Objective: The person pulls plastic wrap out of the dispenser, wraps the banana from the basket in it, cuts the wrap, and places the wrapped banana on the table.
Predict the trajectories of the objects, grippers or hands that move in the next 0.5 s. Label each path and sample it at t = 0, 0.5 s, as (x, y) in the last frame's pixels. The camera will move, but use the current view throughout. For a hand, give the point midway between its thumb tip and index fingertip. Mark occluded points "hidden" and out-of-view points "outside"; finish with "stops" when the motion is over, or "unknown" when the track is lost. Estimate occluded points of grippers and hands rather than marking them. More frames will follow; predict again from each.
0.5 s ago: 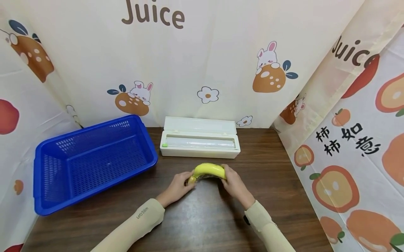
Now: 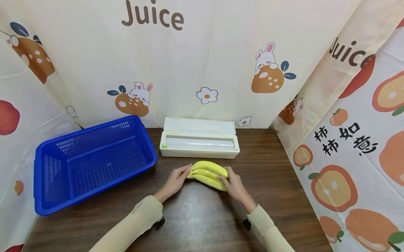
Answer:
plastic-wrapped yellow banana bunch: (209, 174) (206, 182)
right hand: (219, 175) (216, 187)

